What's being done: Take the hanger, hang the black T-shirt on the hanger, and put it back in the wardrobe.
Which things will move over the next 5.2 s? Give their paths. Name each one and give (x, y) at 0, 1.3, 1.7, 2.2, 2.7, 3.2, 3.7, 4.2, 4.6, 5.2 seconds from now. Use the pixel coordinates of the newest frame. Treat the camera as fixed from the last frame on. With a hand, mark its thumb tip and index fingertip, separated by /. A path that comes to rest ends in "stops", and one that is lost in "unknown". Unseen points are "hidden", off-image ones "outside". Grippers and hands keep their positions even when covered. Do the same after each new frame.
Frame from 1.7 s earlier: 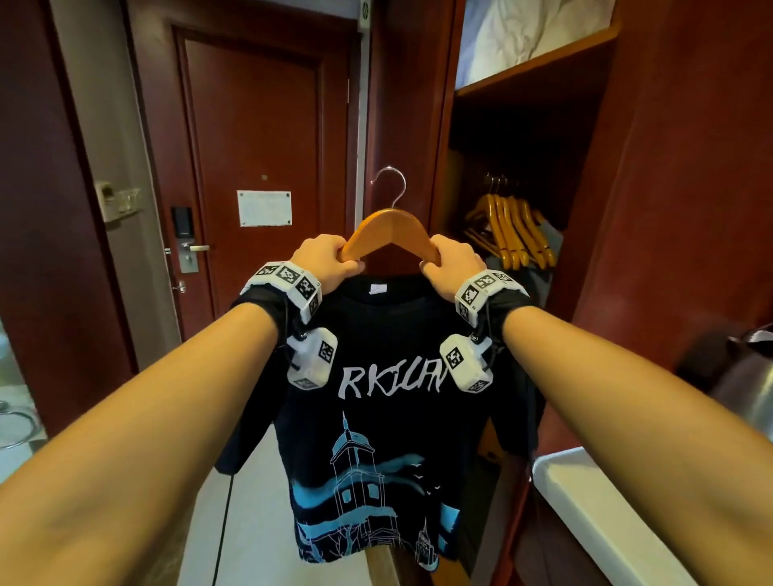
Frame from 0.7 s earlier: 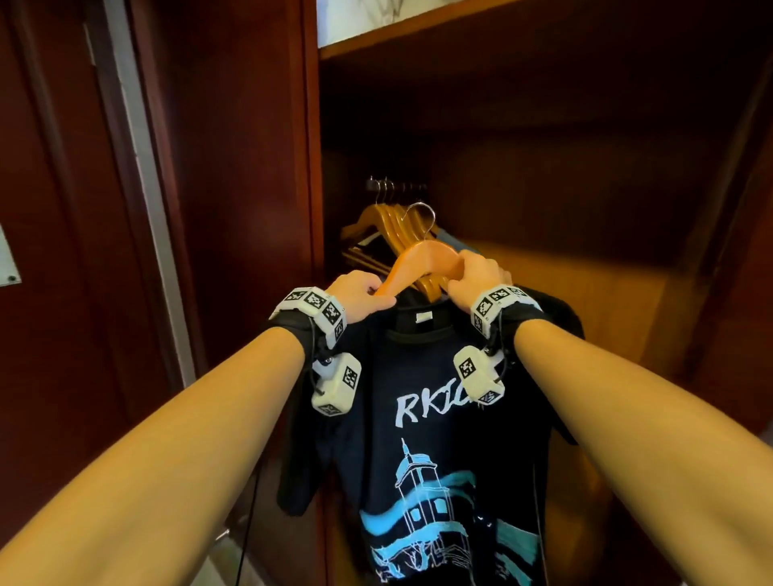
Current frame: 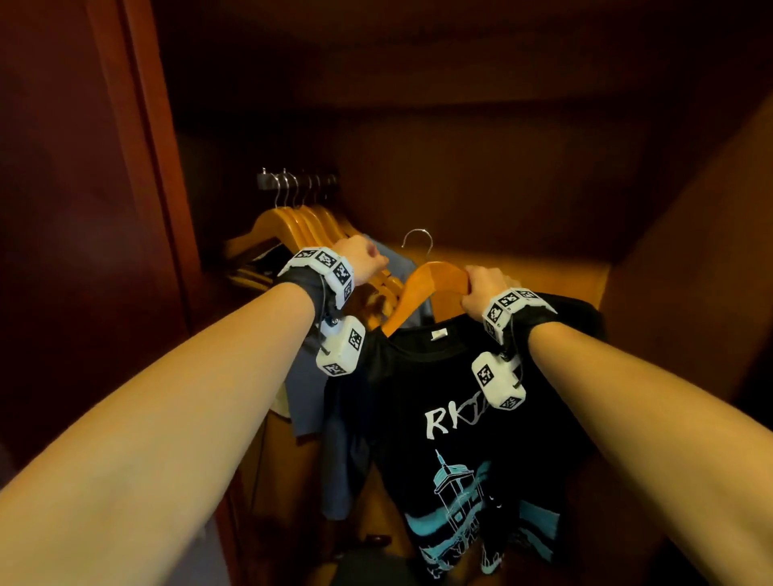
black printed T-shirt: (465, 441) (475, 436) (435, 399) (402, 370) (381, 363) (363, 368) (356, 367) (351, 361) (344, 360) (344, 360)
wooden hanger: (435, 280) (444, 281) (417, 249) (387, 219) (354, 199) (334, 201) (333, 204) hidden hidden hidden
bunch of wooden hangers: (296, 236) (294, 239) (292, 234) (339, 281) (339, 280) (331, 272) (329, 272) (329, 269) (325, 265) (323, 263)
left hand: (386, 260)/(376, 270) (389, 285)/(381, 284) (379, 260)/(361, 255) (361, 247)/(348, 244) (337, 221)/(330, 213) (316, 183)/(298, 173) (311, 200)/(295, 175) stops
right hand: (465, 298)/(458, 288) (460, 301)/(476, 299) (431, 272)/(448, 263) (398, 239)/(416, 237) (365, 218)/(377, 222) (346, 220)/(353, 211) (339, 223)/(348, 224) (340, 215)/(348, 214) (325, 213)/(343, 223) (330, 222)/(345, 223)

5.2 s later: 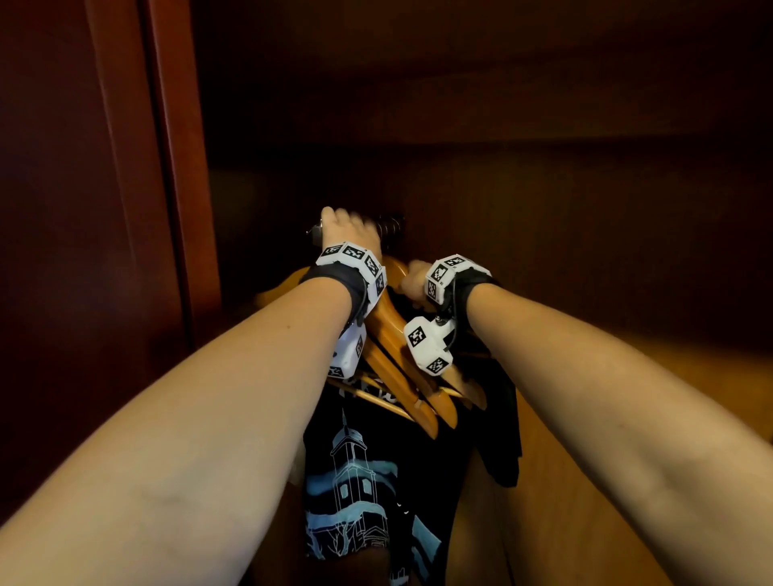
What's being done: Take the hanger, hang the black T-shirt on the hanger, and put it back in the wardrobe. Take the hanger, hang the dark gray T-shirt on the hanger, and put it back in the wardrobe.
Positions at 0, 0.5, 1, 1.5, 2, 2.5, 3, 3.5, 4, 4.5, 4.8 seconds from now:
wooden hanger: (396, 273) (412, 229) (525, 229) (716, 340) outside hidden hidden hidden hidden hidden hidden
bunch of wooden hangers: (384, 338) (389, 341) (323, 329) (323, 329) (323, 329) (323, 329) hidden hidden hidden hidden hidden
left hand: (370, 261)/(356, 227) (391, 249)/(365, 228) (510, 200)/(502, 225) (708, 292)/(681, 325) outside unknown
right hand: (393, 282)/(409, 282) (417, 239)/(436, 252) (526, 244)/(549, 248) (734, 365)/(765, 371) outside unknown

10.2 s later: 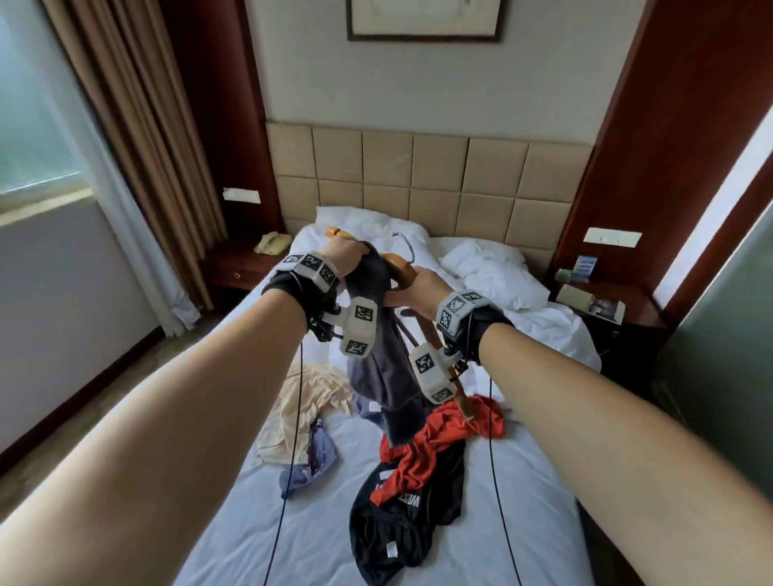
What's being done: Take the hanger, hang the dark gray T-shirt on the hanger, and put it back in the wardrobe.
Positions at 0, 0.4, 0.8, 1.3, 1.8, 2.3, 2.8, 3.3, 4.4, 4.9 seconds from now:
wooden hanger: (400, 271) (362, 206) (315, 177) (277, 187) (272, 189) (280, 227) (274, 224) (270, 211) (347, 297) (376, 328)
dark gray T-shirt: (384, 350) (330, 327) (295, 335) (258, 327) (250, 350) (244, 297) (226, 317) (244, 378) (316, 453) (357, 510)
left hand: (372, 255)/(373, 253) (334, 216)/(339, 226) (290, 269)/(282, 271) (240, 187)/(256, 207) (205, 165)/(238, 186) (173, 128)/(206, 147) (168, 131)/(194, 145) (239, 239)/(251, 241) (323, 319)/(329, 327) (356, 356)/(351, 367)
right hand: (379, 302)/(392, 291) (353, 244)/(358, 245) (311, 214)/(316, 215) (283, 229)/(284, 230) (283, 221)/(275, 225) (236, 261)/(257, 247) (248, 259)/(257, 257) (269, 246)/(271, 249) (355, 327)/(352, 336) (360, 350)/(367, 365)

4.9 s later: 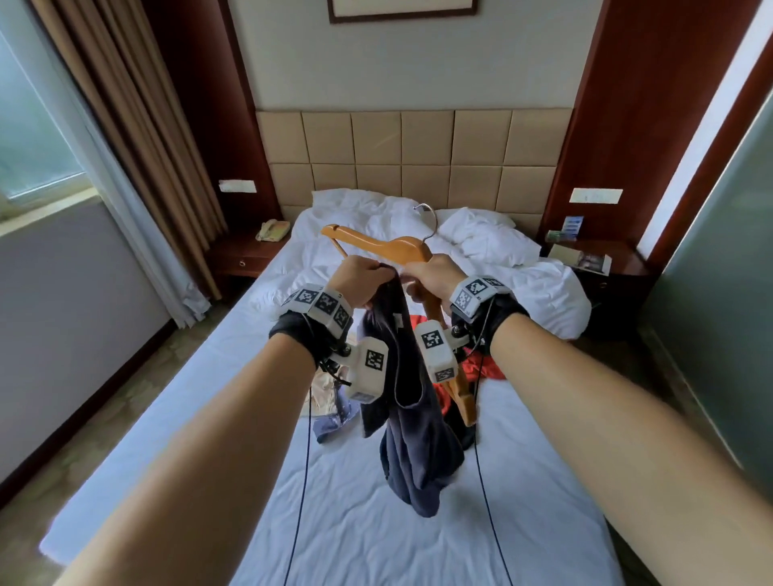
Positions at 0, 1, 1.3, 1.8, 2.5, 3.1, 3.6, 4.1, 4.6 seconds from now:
wooden hanger: (407, 253) (336, 300) (325, 306) (349, 283) (362, 299) (368, 288) (374, 289) (361, 288) (335, 279)
dark gray T-shirt: (405, 393) (317, 335) (288, 348) (275, 368) (291, 373) (279, 364) (286, 368) (289, 356) (293, 345)
left hand: (393, 274)/(390, 286) (295, 257)/(307, 261) (240, 262)/(264, 276) (225, 296)/(223, 297) (249, 305)/(250, 305) (256, 287)/(262, 286) (257, 285)/(263, 284) (290, 283)/(298, 289) (314, 267)/(311, 283)
right hand: (396, 271)/(402, 283) (325, 316)/(337, 322) (331, 318)/(338, 324) (341, 306)/(347, 300) (354, 314)/(353, 312) (383, 264)/(382, 304) (387, 264)/(387, 296) (369, 261)/(379, 295) (334, 292)/(339, 275)

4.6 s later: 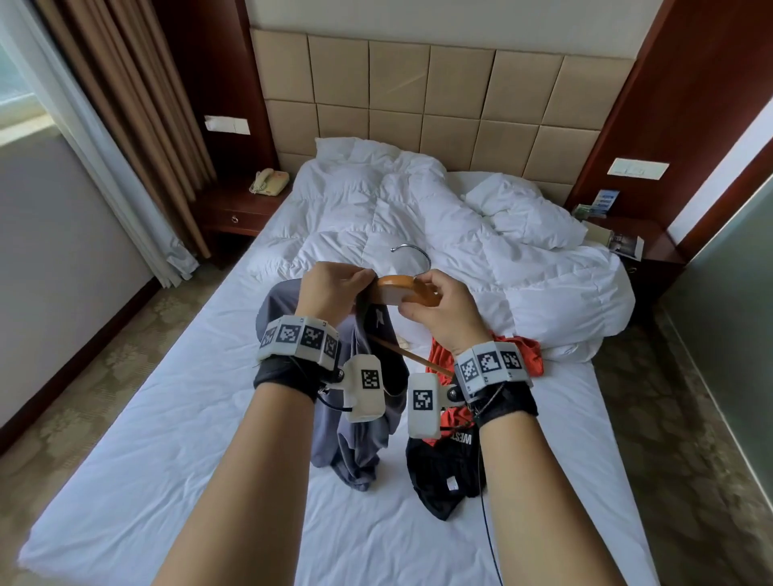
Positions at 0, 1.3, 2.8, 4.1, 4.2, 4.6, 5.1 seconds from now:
wooden hanger: (402, 290) (410, 168) (404, 145) (445, 184) (450, 192) (455, 185) (463, 207)
dark gray T-shirt: (344, 381) (368, 319) (389, 291) (436, 341) (437, 349) (431, 363) (403, 374)
left hand: (374, 272)/(367, 291) (456, 165)/(394, 181) (417, 117)/(392, 128) (474, 144)/(421, 184) (478, 154)/(429, 192) (425, 161)/(398, 210) (361, 212)/(343, 249)
right hand: (401, 307)/(408, 285) (391, 198)/(410, 194) (546, 231)/(554, 222) (461, 212)/(469, 202) (458, 227)/(480, 224) (473, 229)/(491, 216) (480, 236)/(497, 242)

